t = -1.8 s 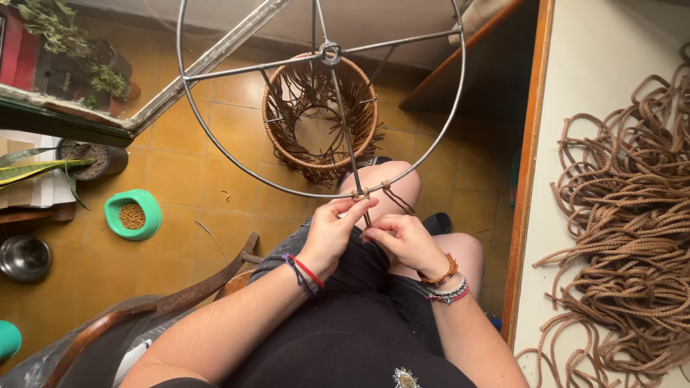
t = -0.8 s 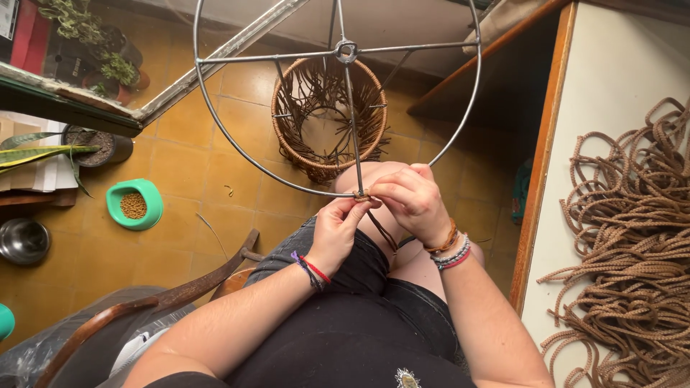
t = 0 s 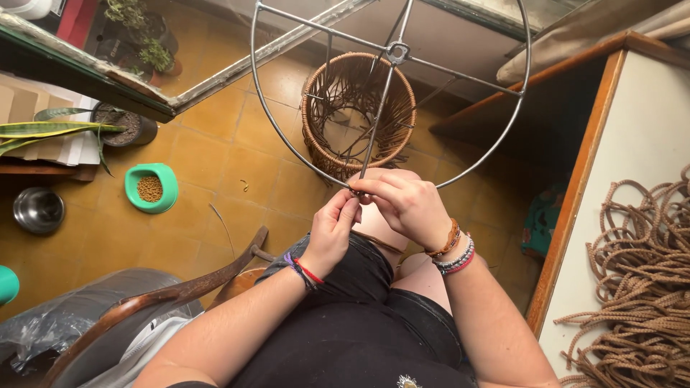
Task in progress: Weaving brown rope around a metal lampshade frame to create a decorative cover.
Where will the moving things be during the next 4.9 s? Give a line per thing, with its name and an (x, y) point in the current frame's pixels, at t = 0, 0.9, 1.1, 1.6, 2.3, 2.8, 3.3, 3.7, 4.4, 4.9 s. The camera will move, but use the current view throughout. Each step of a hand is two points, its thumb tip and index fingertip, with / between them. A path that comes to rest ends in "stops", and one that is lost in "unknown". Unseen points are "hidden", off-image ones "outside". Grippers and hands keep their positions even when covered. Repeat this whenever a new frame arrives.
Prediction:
brown rope strand: (372, 238) (378, 247) (376, 247) (380, 242) (380, 242) (380, 242) (384, 198) (379, 218) (358, 198) (352, 196)
left hand: (354, 197)/(365, 210) (347, 202)/(349, 179) (349, 199)/(352, 181) (354, 189)/(353, 189) (350, 192)/(359, 190) (352, 194)/(360, 193) (369, 212)/(361, 181) (386, 208)/(388, 200) (361, 203)/(364, 204) (347, 201)/(353, 209)
right hand: (368, 190)/(347, 180) (367, 193)/(369, 184) (370, 191)/(368, 186) (375, 191)/(364, 192) (374, 190)/(362, 190) (370, 192)/(369, 189) (392, 200)/(390, 190) (378, 195)/(377, 189) (363, 199)/(362, 193) (356, 194)/(359, 190)

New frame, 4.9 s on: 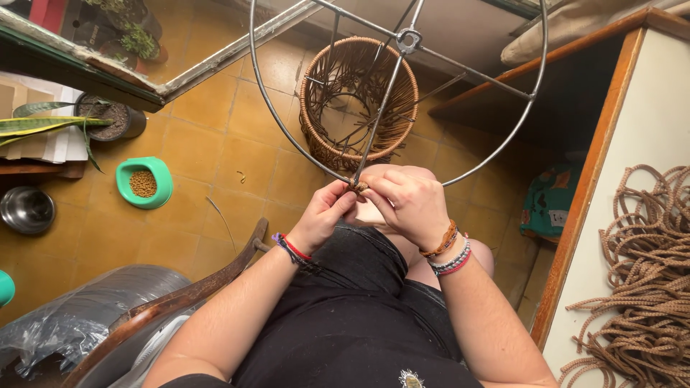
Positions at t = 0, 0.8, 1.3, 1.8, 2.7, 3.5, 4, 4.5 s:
left hand: (355, 193)/(361, 202) (350, 195)/(347, 211) (350, 194)/(354, 211) (455, 238)/(466, 224) outside outside outside outside
right hand: (366, 187)/(368, 183) (375, 190)/(362, 182) (372, 190)/(364, 176) (458, 256)/(470, 227) outside outside outside outside

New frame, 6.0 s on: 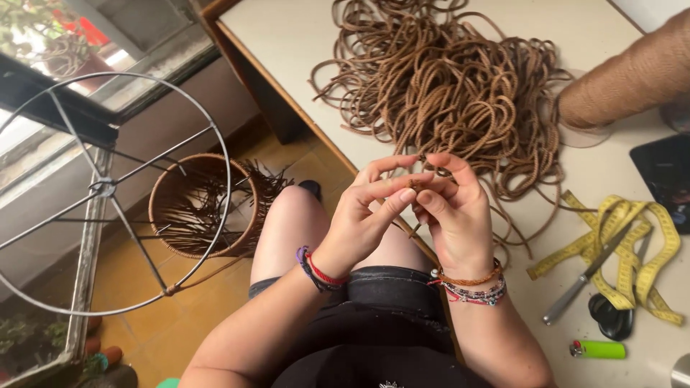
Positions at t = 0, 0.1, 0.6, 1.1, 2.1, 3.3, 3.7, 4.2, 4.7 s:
brown rope strand: (417, 210) (412, 212) (386, 220) (370, 216) (312, 227) (312, 234) (271, 255) (236, 274) (204, 254)
left hand: (414, 191)/(428, 174) (411, 198)/(424, 179) (396, 176)/(405, 165) (246, 157)/(253, 145) (292, 255)/(301, 269) (285, 274)/(285, 288) (267, 264)/(273, 278) (240, 284)/(249, 282) (204, 269)/(216, 259)
right hand: (419, 192)/(433, 158) (420, 190)/(433, 162) (415, 179)/(396, 172) (411, 236)/(404, 247) (350, 193)/(348, 204) (337, 194)/(346, 207) (268, 254)/(281, 256) (237, 281)/(249, 275) (226, 272)/(216, 270)

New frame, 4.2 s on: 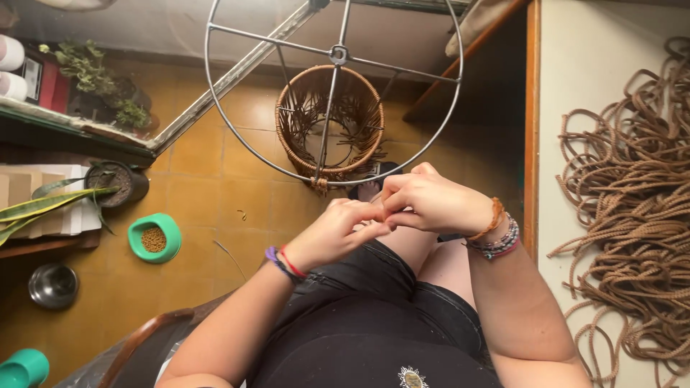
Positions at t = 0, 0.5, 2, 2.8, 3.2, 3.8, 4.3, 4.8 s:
brown rope strand: (383, 216) (366, 177) (373, 210) (372, 211) (373, 208) (361, 191) (371, 210) (363, 199)
left hand: (390, 230)/(389, 231) (364, 189)/(376, 189) (354, 194)/(357, 195) (364, 212)/(365, 211) (365, 202)/(374, 193) (372, 197)/(376, 195) (359, 199)/(370, 194) (366, 200)/(370, 196)
right hand: (384, 223)/(396, 227) (373, 205)/(360, 195) (381, 206)/(373, 205) (386, 223)/(377, 223) (385, 250)/(381, 253) (360, 209)/(359, 223) (380, 245)/(387, 249) (366, 215)/(361, 227)

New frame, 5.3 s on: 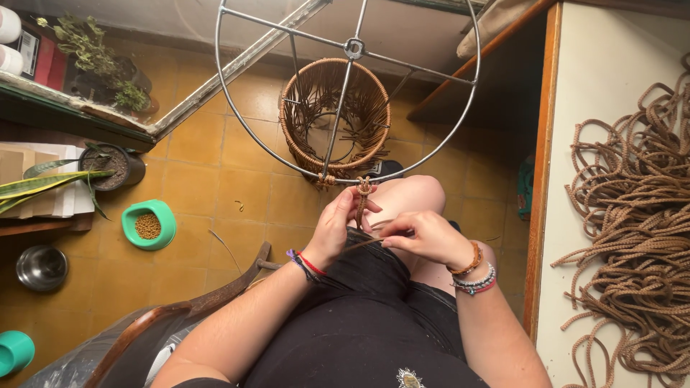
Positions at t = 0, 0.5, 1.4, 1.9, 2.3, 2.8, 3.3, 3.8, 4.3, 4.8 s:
brown rope strand: (362, 213) (359, 189) (335, 187) stops
brown rope strand: hidden hidden hidden hidden (677, 377) (644, 382) outside outside outside outside
left hand: (349, 191)/(372, 186) (352, 195)/(365, 202) (324, 200)/(337, 213) (346, 209)/(337, 203) (557, 304)/(580, 290) (583, 375)/(591, 375) (646, 362)/outside outside outside outside
right hand: (382, 244)/(379, 238) (372, 187)/(367, 177) (354, 183)/(341, 177) (377, 198)/(374, 182) (547, 297)/(560, 276) (591, 375)/(594, 376) outside outside outside outside

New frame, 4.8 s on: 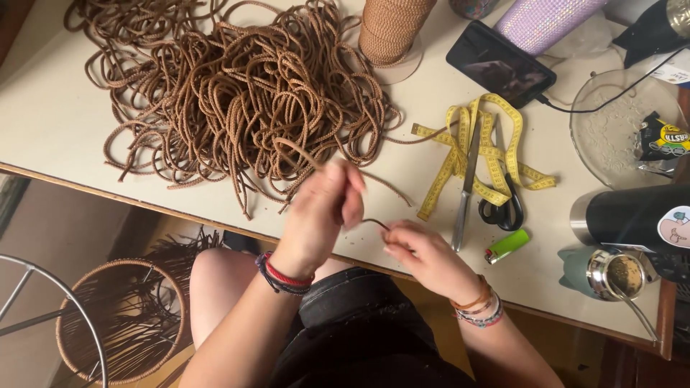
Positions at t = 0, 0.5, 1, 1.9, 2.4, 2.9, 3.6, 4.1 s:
brown rope strand: (367, 220) (380, 222) (385, 231) (319, 271) (327, 270) (317, 245) (336, 269) (310, 287)
left hand: (330, 162)/(367, 186) (378, 261)/(397, 224) (371, 275)/(375, 287) (340, 242)/(359, 221) (341, 227)/(361, 212) (248, 201)/(266, 180) (305, 285)/(297, 299) (334, 288)/(325, 297)
right hand: (387, 243)/(388, 251) (398, 244)/(391, 254) (401, 215)/(398, 240) (347, 237)/(342, 241) (354, 237)/(344, 218) (378, 246)/(373, 258) (407, 239)/(395, 248) (343, 270)/(341, 279)

